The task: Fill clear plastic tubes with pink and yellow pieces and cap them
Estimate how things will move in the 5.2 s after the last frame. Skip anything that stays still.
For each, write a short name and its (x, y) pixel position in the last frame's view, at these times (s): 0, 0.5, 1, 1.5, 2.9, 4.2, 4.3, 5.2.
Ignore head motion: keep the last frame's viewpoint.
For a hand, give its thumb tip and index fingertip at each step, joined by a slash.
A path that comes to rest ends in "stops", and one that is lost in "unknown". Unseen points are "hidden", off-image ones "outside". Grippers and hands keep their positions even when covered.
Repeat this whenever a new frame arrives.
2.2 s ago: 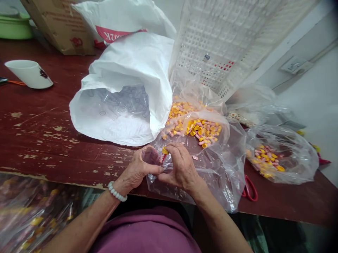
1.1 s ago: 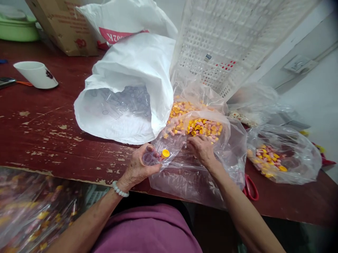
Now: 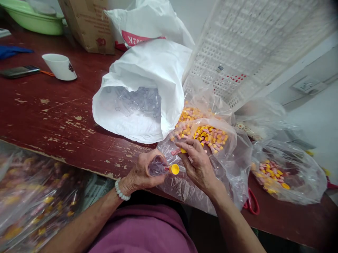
bunch of clear plastic tubes: (160, 167) (160, 171) (160, 167) (163, 165) (164, 158) (168, 163) (168, 163) (164, 162)
left hand: (164, 172)/(165, 164) (167, 178)/(167, 170) (169, 176)/(166, 168) (166, 170)/(167, 163) (167, 167)/(166, 160) (168, 170)/(170, 162) (167, 170)/(169, 162) (169, 167)/(166, 164)
right hand: (183, 153)/(175, 144) (181, 157)/(180, 149) (173, 170)/(176, 153) (201, 150)/(199, 146) (198, 144)/(196, 141) (201, 142)/(197, 138) (202, 140)/(199, 138) (159, 175)/(161, 167)

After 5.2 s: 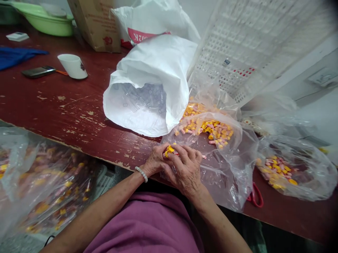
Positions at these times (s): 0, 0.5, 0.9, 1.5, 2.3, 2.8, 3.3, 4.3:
bunch of clear plastic tubes: (169, 153) (166, 152) (164, 147) (162, 153) (159, 151) (151, 149) (111, 150) hidden
left hand: (174, 157)/(171, 155) (175, 156)/(170, 154) (172, 157)/(169, 148) (171, 161)/(170, 153) (168, 160)/(168, 152) (161, 154)/(162, 147) (114, 153)/(120, 146) outside
right hand: (165, 163)/(167, 156) (164, 164)/(164, 152) (167, 166)/(180, 135) (168, 163)/(171, 142) (157, 171)/(160, 148) (150, 170)/(157, 140) (123, 160)/(131, 137) (116, 156)/(112, 146)

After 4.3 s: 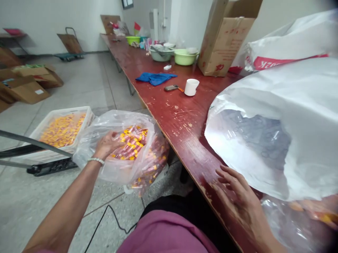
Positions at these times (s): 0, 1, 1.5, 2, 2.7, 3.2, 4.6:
bunch of clear plastic tubes: hidden hidden hidden (239, 144) (235, 151) (228, 150) (249, 168)
left hand: (125, 142)/(118, 136) (232, 127)/(227, 124) (240, 140)/(238, 130) (234, 151)/(237, 131) (232, 159)/(237, 135) (226, 154)/(230, 142) (263, 188)/(260, 160)
right hand: (217, 186)/(215, 172) (263, 153)/(260, 145) (258, 163)/(246, 150) (251, 154)/(250, 146) (242, 160)/(234, 145) (236, 158)/(231, 147) (273, 175)/(250, 163)

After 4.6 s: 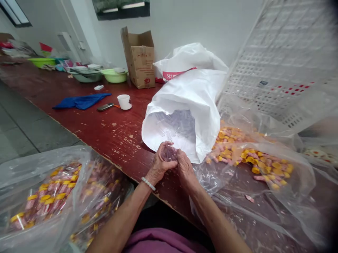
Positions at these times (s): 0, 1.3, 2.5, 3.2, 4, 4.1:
bunch of clear plastic tubes: (170, 153) (187, 167) (190, 175) (188, 165) (201, 179) (201, 179)
left hand: (179, 163)/(173, 144) (195, 176)/(191, 164) (198, 181)/(196, 172) (199, 177)/(192, 165) (200, 186)/(205, 177) (200, 186)/(206, 177)
right hand: (180, 151)/(172, 149) (201, 176)/(204, 159) (203, 180)/(203, 177) (224, 172)/(223, 162) (218, 182)/(218, 165) (222, 182)/(217, 169)

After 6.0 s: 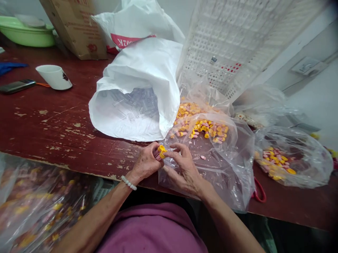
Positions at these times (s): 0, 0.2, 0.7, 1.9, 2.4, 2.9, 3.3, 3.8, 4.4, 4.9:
bunch of clear plastic tubes: (160, 153) (157, 150) (159, 150) (143, 161) outside hidden hidden hidden hidden hidden
bunch of clear plastic tubes: hidden hidden hidden hidden hidden hidden hidden hidden (131, 113) (131, 120)
left hand: (161, 159)/(163, 152) (160, 157)/(159, 149) (162, 160)/(162, 149) (154, 174)/(152, 167) outside unknown
right hand: (166, 167)/(162, 155) (189, 140)/(185, 136) (197, 136)/(196, 134) (135, 179)/(134, 155) (127, 171)/(121, 156) (147, 132)/(141, 126) (141, 110)/(138, 109) (135, 113)/(136, 111) (137, 113)/(137, 109) (131, 123)/(131, 118)

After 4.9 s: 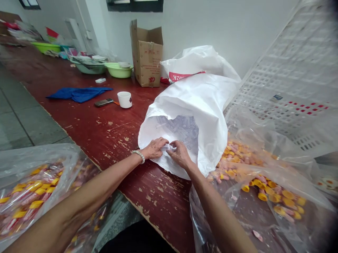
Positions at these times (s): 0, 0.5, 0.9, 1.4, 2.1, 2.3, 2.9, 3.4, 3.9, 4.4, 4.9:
bunch of clear plastic tubes: (169, 147) (167, 146) (165, 147) (158, 155) (159, 155) (159, 155) (157, 154) (156, 155) (172, 172) (181, 187) (197, 214)
left hand: (161, 151)/(169, 146) (152, 144)/(152, 140) (142, 149)/(148, 141) (161, 147)/(164, 148) (168, 164)/(169, 152) (169, 164)/(167, 154) (166, 162)/(163, 153) (165, 162)/(161, 154) (181, 183)/(175, 171) (196, 202)/(185, 184) (207, 233)/(208, 218)
right hand: (169, 150)/(170, 145) (179, 148)/(177, 140) (168, 148)/(164, 145) (164, 156)/(155, 147) (160, 156)/(164, 142) (161, 155)/(165, 141) (189, 145)/(185, 145) (178, 147)/(179, 143) (199, 177)/(197, 168) (248, 184)/(248, 182) (241, 231)/(235, 214)

